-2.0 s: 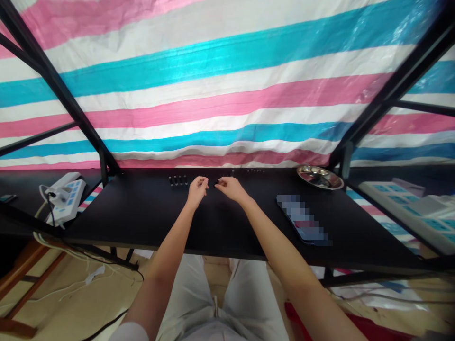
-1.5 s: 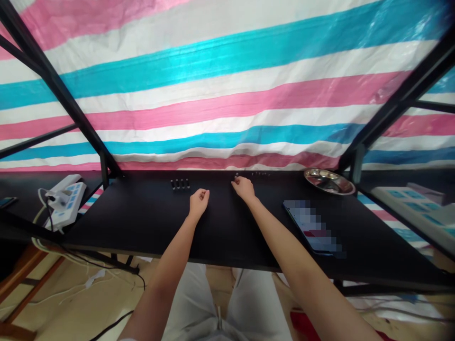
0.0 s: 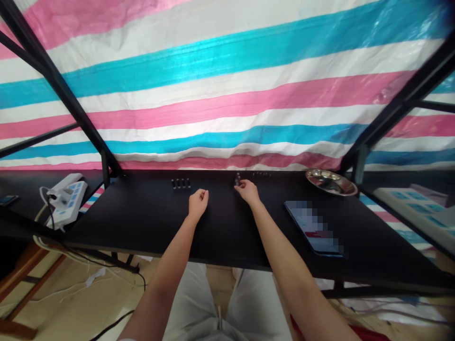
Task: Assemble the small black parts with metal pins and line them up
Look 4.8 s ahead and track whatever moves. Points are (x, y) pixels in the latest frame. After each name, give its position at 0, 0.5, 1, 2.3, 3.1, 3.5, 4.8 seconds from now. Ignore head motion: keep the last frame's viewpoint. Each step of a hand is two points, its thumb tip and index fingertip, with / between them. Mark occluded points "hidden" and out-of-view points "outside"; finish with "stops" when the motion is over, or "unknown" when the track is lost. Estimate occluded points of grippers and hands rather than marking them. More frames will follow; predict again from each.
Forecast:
small clear vial with metal tip: (188, 186) hidden hidden (223, 196) (229, 198) (228, 199) (223, 196)
small black cap: (188, 180) (188, 180) hidden (218, 195) (223, 197) (221, 199) (212, 190)
left hand: (208, 192)/(209, 197) (196, 189)/(186, 179) (195, 185)/(191, 180) (225, 196)/(224, 194) (223, 194)/(221, 202) (220, 193)/(219, 203) (219, 192)/(215, 191)
right hand: (236, 186)/(239, 182) (239, 190)/(236, 185) (237, 191)/(233, 187) (232, 192)/(231, 189) (231, 193)/(229, 191) (229, 193)/(228, 192) (224, 199)/(224, 198)

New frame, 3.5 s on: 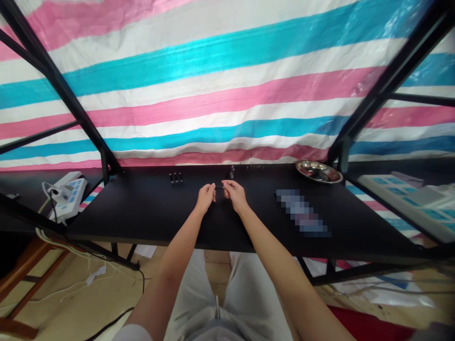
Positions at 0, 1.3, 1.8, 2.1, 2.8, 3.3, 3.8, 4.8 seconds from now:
small clear vial with metal tip: (223, 188) (217, 185) (232, 183) (234, 178) (234, 176) stops
small black cap: (216, 189) (207, 181) (206, 182) (207, 182) (218, 185) (224, 180) (228, 177) hidden
small clear vial with metal tip: (181, 180) (181, 180) (181, 180) (181, 180) (181, 180) (181, 180) (181, 180) (194, 182)
small black cap: (181, 174) (181, 174) (181, 174) (181, 174) (181, 174) (181, 174) (181, 174) (192, 179)
left hand: (215, 183)/(214, 193) (213, 182)/(210, 182) (212, 182)/(208, 183) (213, 182)/(209, 184) (221, 188)/(220, 186) (225, 184)/(225, 182) (230, 180)/(228, 179) (190, 180)/(184, 169)
right hand: (223, 183)/(222, 182) (219, 188)/(219, 188) (233, 184)/(231, 182) (235, 180)/(235, 179) (232, 179)/(233, 179) (233, 182)/(236, 178) (234, 182)/(236, 179) (238, 182)/(238, 178)

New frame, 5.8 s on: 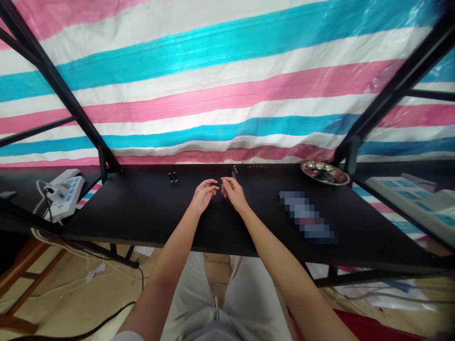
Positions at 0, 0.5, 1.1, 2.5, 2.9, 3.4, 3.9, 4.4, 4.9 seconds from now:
small clear vial with metal tip: (218, 185) (220, 185) (215, 188) (237, 183) (236, 181) stops
small black cap: (213, 184) (215, 184) (206, 184) (218, 181) (229, 180) (229, 182) (228, 182) hidden hidden
left hand: (215, 187)/(214, 182) (219, 185)/(218, 184) (209, 180)/(208, 183) (220, 183)/(219, 180) (231, 182)/(230, 180) (232, 184)/(230, 184) (231, 183)/(228, 182) (209, 186)/(210, 185) (184, 181)/(181, 173)
right hand: (223, 181)/(221, 180) (224, 181)/(222, 181) (218, 193)/(216, 193) (235, 184)/(237, 182) (236, 186)/(236, 186) (235, 187)/(235, 186) (235, 187)/(235, 186) (232, 185)/(232, 189) (222, 188)/(222, 194)

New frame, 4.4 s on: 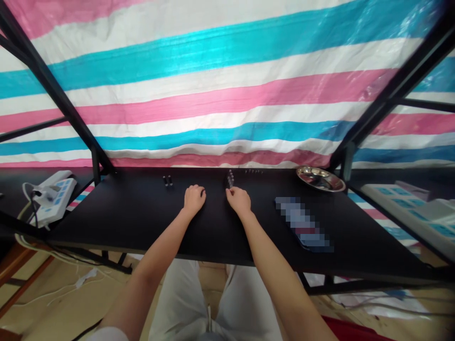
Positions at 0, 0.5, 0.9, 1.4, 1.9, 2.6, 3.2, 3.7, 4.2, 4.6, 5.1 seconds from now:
small clear vial with metal tip: (171, 184) hidden hidden hidden (213, 187) (214, 194) (214, 195) (214, 194) (215, 195) (210, 197) (217, 200)
small black cap: (170, 178) (174, 179) (177, 180) (180, 181) (208, 186) (210, 192) (208, 196) (206, 194) (210, 193) (203, 193) (197, 191)
left hand: (204, 191)/(205, 190) (178, 185)/(175, 177) (180, 185)/(177, 178) (186, 187)/(187, 180) (208, 190)/(210, 185) (212, 195)/(211, 191) (210, 192)/(209, 192) (206, 186)/(206, 194) (212, 195)/(211, 188) (206, 189)/(206, 190) (200, 185)/(198, 186)
right hand: (228, 190)/(228, 194) (217, 194)/(217, 199) (216, 194)/(216, 200) (215, 194)/(216, 200) (217, 189)/(216, 186) (214, 191)/(213, 191) (215, 190)/(215, 190) (215, 190)/(214, 189) (215, 190)/(214, 190) (209, 197)/(210, 198) (215, 200)/(217, 198)

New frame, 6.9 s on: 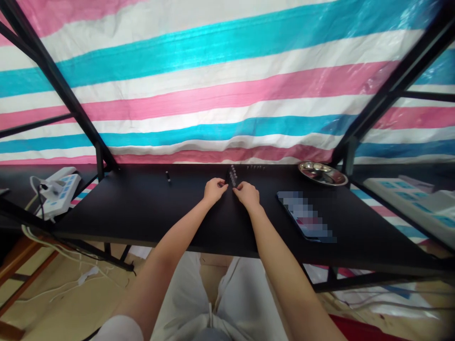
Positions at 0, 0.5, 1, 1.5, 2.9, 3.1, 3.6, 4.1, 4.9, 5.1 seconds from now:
small clear vial with metal tip: (169, 180) (169, 180) (169, 180) hidden (205, 183) (212, 187) (214, 189) (231, 188) (237, 187) (237, 188)
small black cap: (168, 174) (168, 174) (168, 174) (168, 174) (201, 178) (208, 179) (211, 183) (208, 186) (226, 185) (226, 188)
left hand: (227, 185)/(227, 184) (229, 186)/(227, 186) (212, 183)/(203, 166) (178, 177)/(157, 178) (199, 180)/(198, 172) (207, 185)/(209, 178) (210, 185)/(212, 182) (211, 183)/(209, 181) (229, 186)/(228, 185) (228, 190)/(226, 189)
right hand: (234, 188)/(236, 190) (233, 190)/(235, 192) (227, 189)/(231, 195) (221, 193)/(228, 198) (216, 190)/(217, 190) (213, 190)/(212, 190) (212, 194)/(214, 196) (230, 189)/(231, 190) (235, 190)/(238, 188) (235, 192)/(239, 189)

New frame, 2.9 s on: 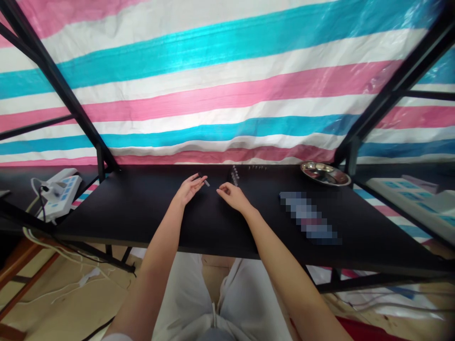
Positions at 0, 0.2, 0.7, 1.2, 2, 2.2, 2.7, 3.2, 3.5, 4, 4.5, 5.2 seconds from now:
small clear vial with metal tip: (207, 184) (214, 188) (216, 190) (233, 189) (239, 187) (239, 188) (238, 188) (238, 187) (238, 187) hidden hidden hidden
small black cap: (203, 179) (210, 180) (213, 184) (210, 187) (228, 186) (228, 189) hidden hidden hidden hidden hidden hidden
left hand: (201, 180)/(200, 173) (209, 186)/(211, 179) (212, 185)/(214, 183) (213, 183)/(211, 182) (231, 187)/(230, 186) (230, 191)/(228, 190) (220, 187)/(225, 180) (225, 192)/(229, 186) (226, 185)/(225, 184) (226, 184)/(225, 183) (228, 186)/(228, 179) (227, 185)/(225, 186)
right hand: (218, 191)/(219, 191) (215, 191)/(214, 191) (214, 195)/(216, 197) (232, 190)/(233, 191) (237, 190)/(240, 188) (237, 192)/(241, 190) (236, 193)/(240, 190) (236, 192)/(239, 189) (236, 190)/(237, 189) (232, 191)/(232, 191) (231, 191)/(231, 191) (227, 188)/(228, 190)

